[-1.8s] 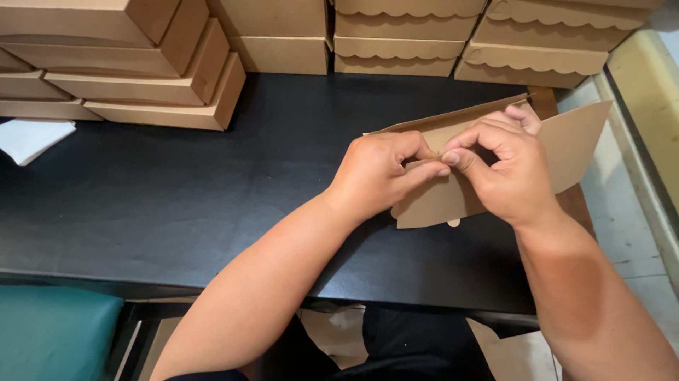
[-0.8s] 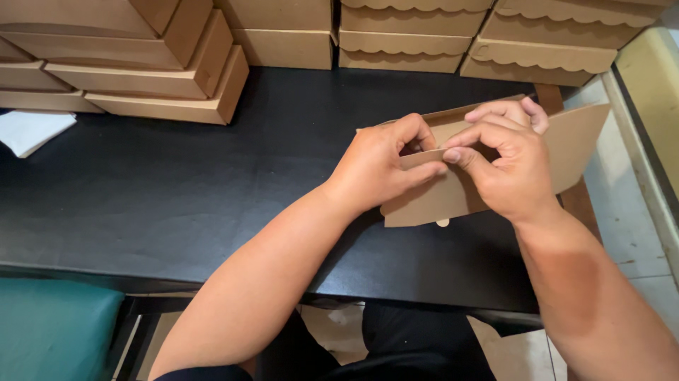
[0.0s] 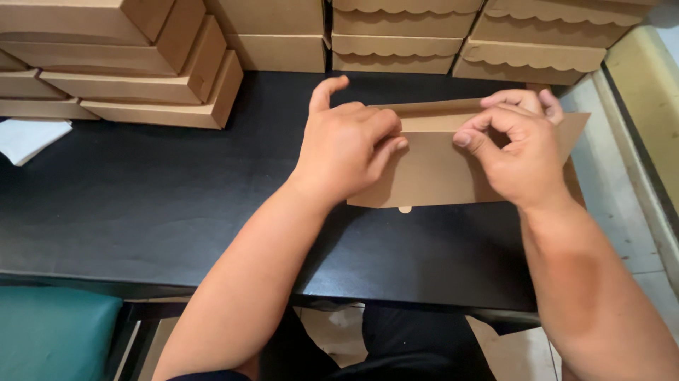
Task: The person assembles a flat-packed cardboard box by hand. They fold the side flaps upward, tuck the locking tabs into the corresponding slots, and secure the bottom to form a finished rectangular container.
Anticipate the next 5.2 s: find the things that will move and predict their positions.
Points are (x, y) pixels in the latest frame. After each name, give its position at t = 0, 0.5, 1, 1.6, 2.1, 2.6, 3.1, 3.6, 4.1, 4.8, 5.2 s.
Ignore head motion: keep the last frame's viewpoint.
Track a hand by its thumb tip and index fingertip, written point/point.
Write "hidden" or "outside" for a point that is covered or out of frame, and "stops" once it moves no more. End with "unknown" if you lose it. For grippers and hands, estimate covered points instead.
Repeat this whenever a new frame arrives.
brown cardboard box blank: (440, 159) (434, 159) (418, 149) (383, 109) (388, 98) (403, 110) (392, 134) (387, 172) (412, 185) (414, 174) (425, 174)
left hand: (405, 139)/(388, 135) (397, 131)/(386, 133) (362, 106)/(354, 111) (309, 83)/(308, 87) (309, 84)/(317, 95) (338, 103)/(333, 103) (349, 128)/(337, 134) (393, 144)/(411, 138) (340, 109)/(317, 81) (309, 104)/(317, 87) (306, 94)/(312, 83)
right hand: (454, 136)/(463, 134) (465, 134)/(476, 131) (492, 122)/(503, 120) (483, 115)/(496, 82) (464, 118)/(456, 124) (453, 129)/(448, 140) (454, 132)/(455, 142) (474, 109)/(475, 108) (502, 123)/(528, 70) (523, 127)/(519, 63) (529, 122)/(528, 75)

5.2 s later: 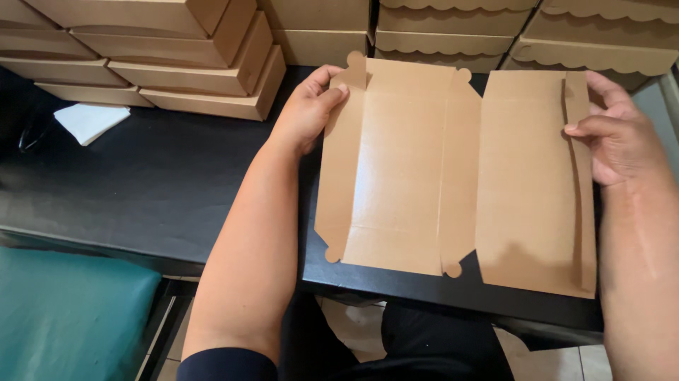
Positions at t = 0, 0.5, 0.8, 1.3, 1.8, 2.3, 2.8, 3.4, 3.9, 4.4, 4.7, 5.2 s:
brown cardboard box blank: (462, 175) (471, 178) (472, 177) (469, 180) (458, 176) (449, 183) (441, 202) (449, 196) (449, 193) (446, 200) (447, 202) (459, 203)
left hand: (348, 88)/(354, 78) (343, 104)/(359, 95) (342, 105)/(361, 101) (357, 103)/(354, 91) (352, 84)/(345, 80) (353, 98)/(352, 97) (357, 86)/(355, 78) (355, 85)/(357, 87) (369, 118)/(364, 98) (367, 120)/(362, 100) (378, 114)/(359, 97) (390, 123)/(367, 76)
right hand: (577, 127)/(579, 79) (579, 129)/(595, 78) (581, 128)/(600, 77) (578, 131)/(600, 71) (568, 131)/(594, 74) (442, 150)/(439, 116) (372, 114)/(368, 99) (427, 130)/(426, 94) (418, 127)/(415, 92) (421, 148)/(398, 129) (417, 161)/(397, 142) (392, 110)/(393, 113)

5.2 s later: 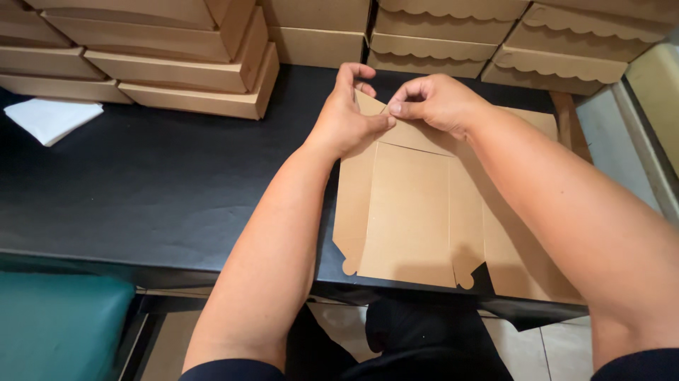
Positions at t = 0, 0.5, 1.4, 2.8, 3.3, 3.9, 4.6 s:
brown cardboard box blank: (458, 199) (455, 206) (448, 204) stops
left hand: (394, 122)/(371, 75) (389, 122)/(373, 77) (377, 124)/(371, 85) (367, 131)/(361, 96) (380, 163)/(381, 150) (373, 173)/(381, 151) (369, 171)/(378, 151)
right hand: (392, 110)/(392, 113) (407, 124)/(419, 128) (455, 143)/(442, 99) (435, 174)/(437, 138) (443, 175)/(443, 137) (536, 165)/(531, 123) (543, 158)/(541, 134)

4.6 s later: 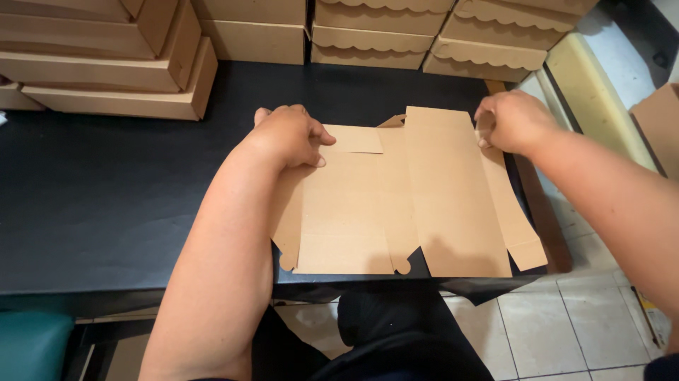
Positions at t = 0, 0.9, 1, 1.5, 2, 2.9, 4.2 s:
right hand: (484, 141)/(480, 118) (475, 160)/(477, 135) (473, 160)/(475, 135) (436, 150)/(422, 97) (431, 148)/(431, 108) (430, 159)/(420, 134) (419, 161)/(418, 131)

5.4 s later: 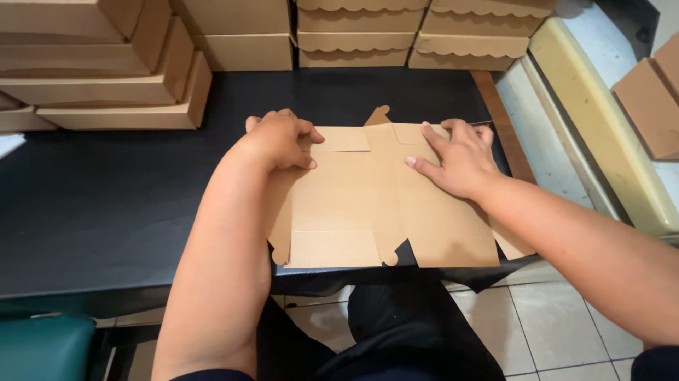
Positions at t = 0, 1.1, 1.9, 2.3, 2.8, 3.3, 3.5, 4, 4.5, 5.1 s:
brown cardboard box blank: (393, 195) (394, 194) (389, 196) (392, 194) (388, 189) (394, 181) (389, 176) (389, 149) (405, 117) (401, 100)
left hand: (312, 170)/(319, 142) (312, 169)/(319, 142) (289, 136)/(290, 98) (282, 105)/(275, 107) (315, 138)/(290, 90) (293, 105)/(288, 83) (283, 82)/(277, 63) (261, 63)/(253, 43) (254, 48)/(309, 53) (264, 56)/(310, 52)
right hand: (411, 163)/(428, 128) (409, 163)/(405, 128) (392, 160)/(374, 130) (385, 153)/(375, 128) (379, 158)/(369, 129) (470, 103)/(490, 67) (491, 98)/(513, 75) (492, 129)/(489, 109) (495, 121)/(496, 82) (480, 114)/(475, 85)

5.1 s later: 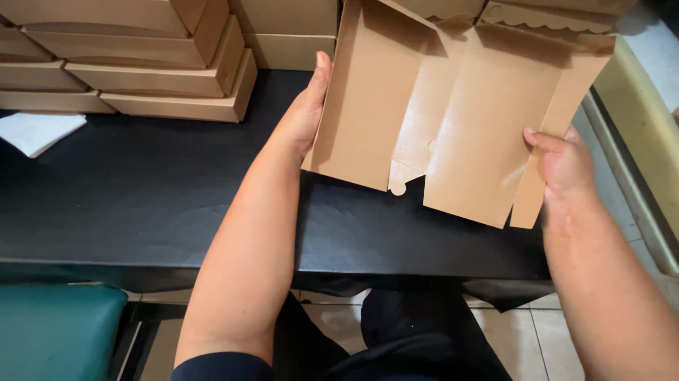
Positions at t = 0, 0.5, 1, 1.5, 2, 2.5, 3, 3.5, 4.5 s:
brown cardboard box blank: (446, 111) (446, 110) (441, 90) (419, 133) (405, 125) (395, 118) (392, 130) (370, 157) (370, 144)
left hand: (320, 58)/(362, 57) (332, 64)/(378, 80) (309, 50)/(335, 55) (368, 110)/(368, 87) (414, 124)/(391, 87) (409, 125)/(376, 78) (399, 115)/(397, 71) (364, 84)/(355, 97) (372, 93)/(365, 84)
right hand: (526, 133)/(523, 103) (500, 129)/(489, 107) (524, 87)/(512, 60) (500, 122)/(493, 94) (469, 122)/(461, 94) (449, 127)/(441, 102) (431, 140)/(419, 125) (416, 157)/(401, 140) (423, 146)/(414, 127)

